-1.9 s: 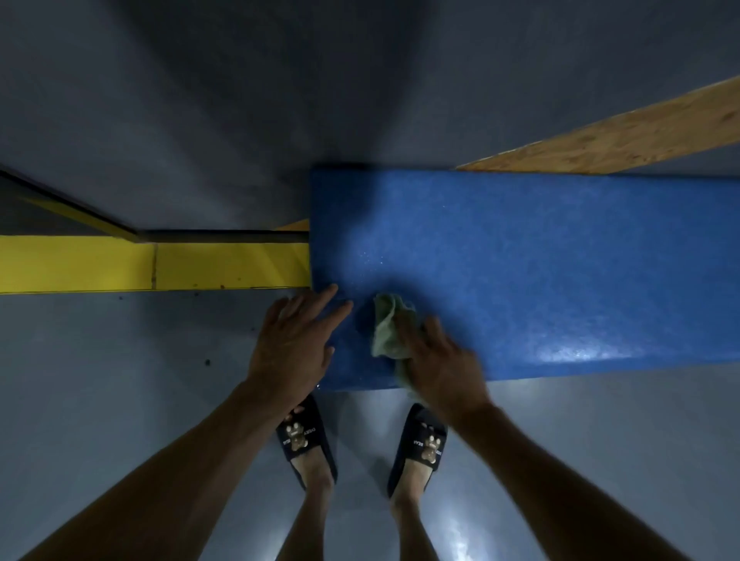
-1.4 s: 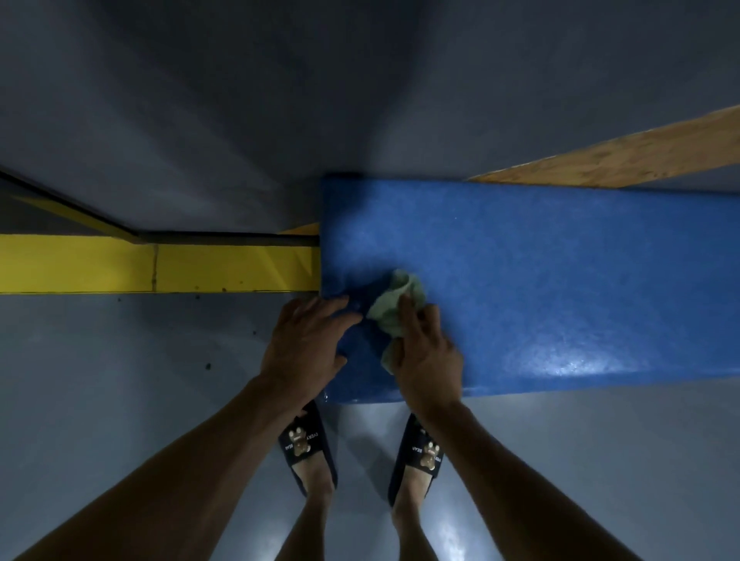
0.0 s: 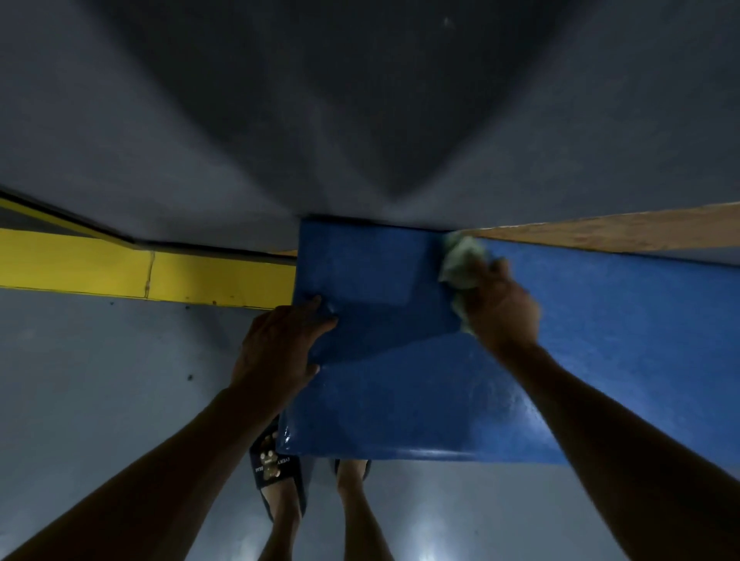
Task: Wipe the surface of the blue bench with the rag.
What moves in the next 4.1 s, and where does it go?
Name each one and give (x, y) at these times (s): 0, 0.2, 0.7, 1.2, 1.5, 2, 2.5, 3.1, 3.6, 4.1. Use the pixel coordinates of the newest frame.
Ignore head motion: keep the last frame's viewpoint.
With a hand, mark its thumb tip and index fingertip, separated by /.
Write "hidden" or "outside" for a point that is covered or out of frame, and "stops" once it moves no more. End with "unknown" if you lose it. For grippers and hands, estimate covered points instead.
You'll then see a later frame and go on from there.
light green rag: (461, 266) (478, 250) (503, 261) (381, 250) (454, 245) (312, 247) (343, 232) (285, 277) (289, 263) (305, 276)
left hand: (316, 380)/(328, 324) (316, 377)/(328, 323) (317, 371)/(330, 319) (318, 368)/(330, 316) (319, 370)/(329, 317) (312, 385)/(321, 324) (310, 383)/(320, 323) (308, 376)/(317, 325) (254, 367)/(268, 350) (257, 377)/(275, 361)
right hand: (463, 295)/(472, 257) (470, 275)/(487, 253) (508, 272)/(517, 252) (397, 276)/(398, 240) (449, 276)/(464, 257) (328, 264)/(323, 238) (353, 237)/(365, 235) (305, 289)/(294, 267) (314, 280)/(298, 263) (341, 295)/(311, 260)

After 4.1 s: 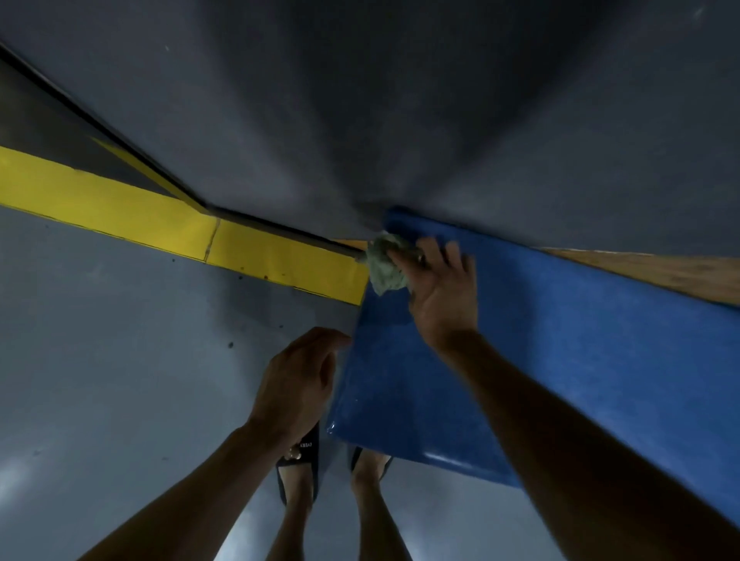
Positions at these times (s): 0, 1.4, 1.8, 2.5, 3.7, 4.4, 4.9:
light green rag: (386, 265) (368, 407) (415, 416) (317, 442) (380, 414) (320, 419) (359, 320)
left hand: (328, 355)/(348, 343) (306, 395)/(333, 379) (292, 406)/(317, 389) (252, 399)/(277, 382) (301, 398)/(324, 386) (257, 380)/(283, 361) (288, 356)/(307, 338)
right hand: (417, 290)/(396, 250) (374, 451)/(383, 400) (382, 447)/(419, 411) (335, 470)/(317, 442) (365, 446)/(384, 415) (350, 406)/(330, 401) (366, 349)/(345, 344)

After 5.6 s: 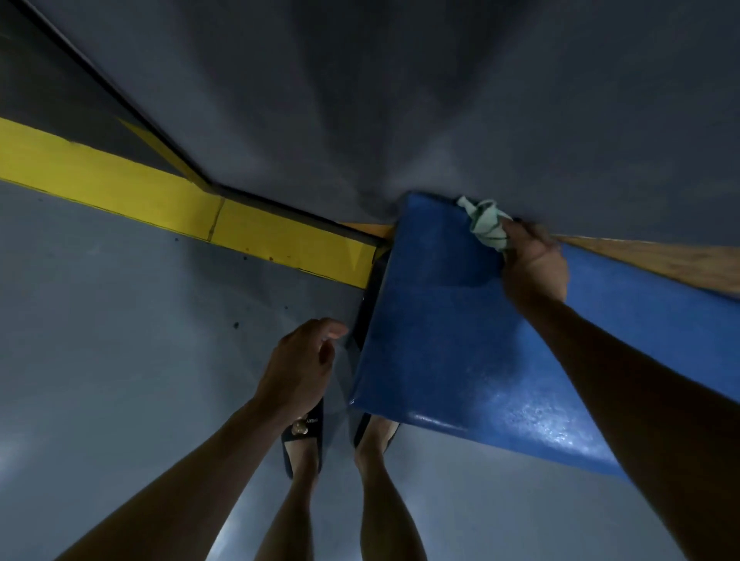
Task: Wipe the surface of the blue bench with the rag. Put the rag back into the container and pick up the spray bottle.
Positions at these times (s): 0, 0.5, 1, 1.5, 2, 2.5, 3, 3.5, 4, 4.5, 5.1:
light green rag: (487, 223) (357, 385) (394, 421) (628, 436) (501, 427) outside outside hidden hidden hidden hidden
left hand: (328, 337)/(345, 326) (331, 363)/(353, 354) (382, 395)/(407, 393) (461, 410)/(488, 414) (478, 405)/(505, 403) (673, 476)/(718, 487) outside unknown
right hand: (516, 255)/(506, 218) (362, 421)/(361, 379) (400, 449)/(404, 417) (607, 460)/(633, 443) (521, 448)/(511, 416) outside outside unknown

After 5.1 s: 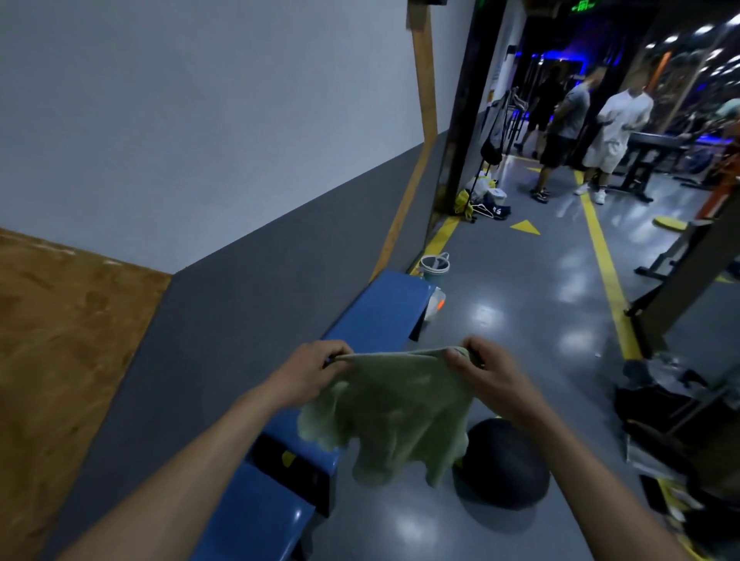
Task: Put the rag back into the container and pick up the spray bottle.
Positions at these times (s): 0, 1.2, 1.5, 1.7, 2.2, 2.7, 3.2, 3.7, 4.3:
light green rag: (391, 411) (469, 257) (471, 248) (467, 233) (481, 214) (469, 225) (451, 246) (441, 281) (430, 291)
left hand: (356, 364)/(356, 371) (464, 229)/(463, 235) (465, 219)/(467, 224) (462, 213)/(462, 214) (478, 209)/(479, 209) (470, 210)/(467, 212) (446, 225)/(442, 227) (440, 262)/(439, 259) (435, 269)/(434, 269)
right hand: (446, 349)/(459, 368) (484, 232)/(488, 240) (470, 227)/(474, 223) (479, 218)/(475, 215) (489, 190)/(487, 189) (471, 204)/(467, 205) (450, 231)/(455, 231) (440, 268)/(443, 270) (422, 270)/(422, 268)

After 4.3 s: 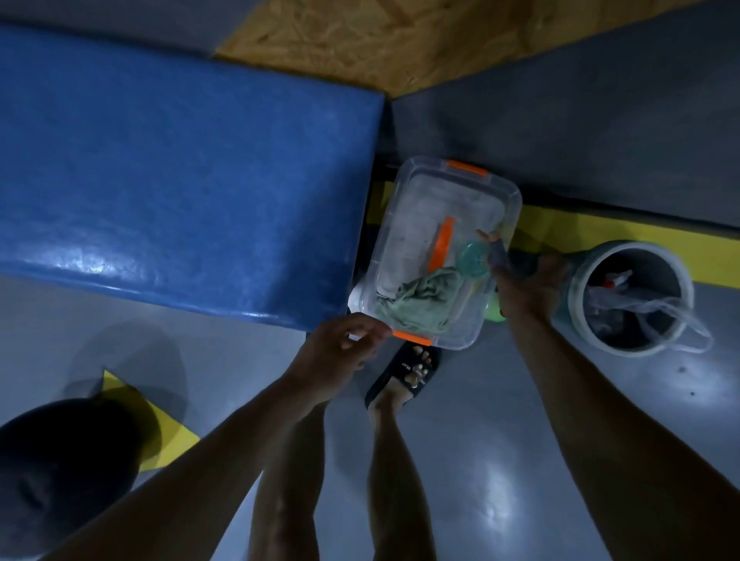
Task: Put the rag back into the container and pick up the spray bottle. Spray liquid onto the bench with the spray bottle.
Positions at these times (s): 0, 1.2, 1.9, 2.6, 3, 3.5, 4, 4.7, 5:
teal spray bottle with grey trigger: (476, 258) hidden hidden hidden hidden outside (496, 488) (519, 376) (528, 304)

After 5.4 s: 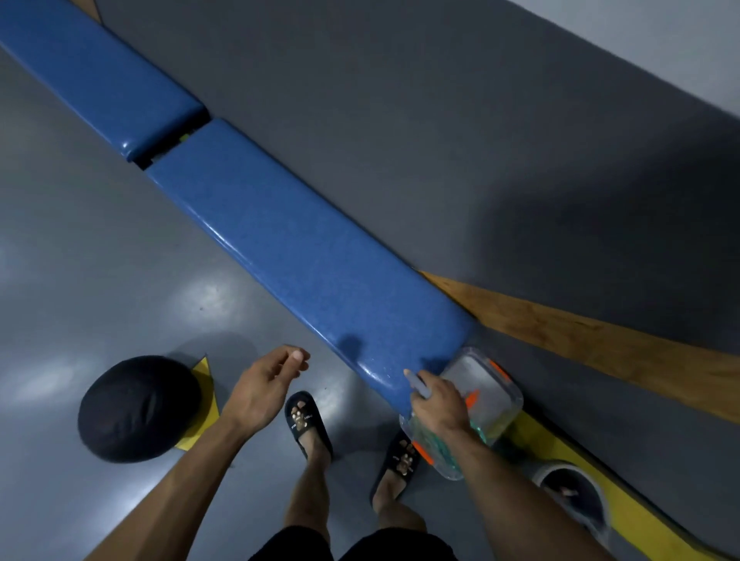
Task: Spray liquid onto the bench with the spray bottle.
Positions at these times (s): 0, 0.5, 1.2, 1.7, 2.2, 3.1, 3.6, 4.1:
teal spray bottle with grey trigger: (432, 429) (392, 395) (350, 328) (377, 284) (366, 272) (316, 261) (235, 275) (270, 225)
left hand: (298, 350)/(309, 362) (235, 307)/(242, 316) (209, 243)/(222, 259) (226, 218)/(238, 234) (230, 201)/(241, 214) (145, 222)/(160, 225) (101, 206)/(118, 211) (94, 186)/(108, 189)
right hand: (416, 393)/(419, 391) (384, 346)/(383, 345) (331, 296)/(335, 299) (360, 254)/(360, 258) (342, 249)/(344, 251) (310, 228)/(307, 233) (226, 244)/(232, 247) (271, 191)/(270, 195)

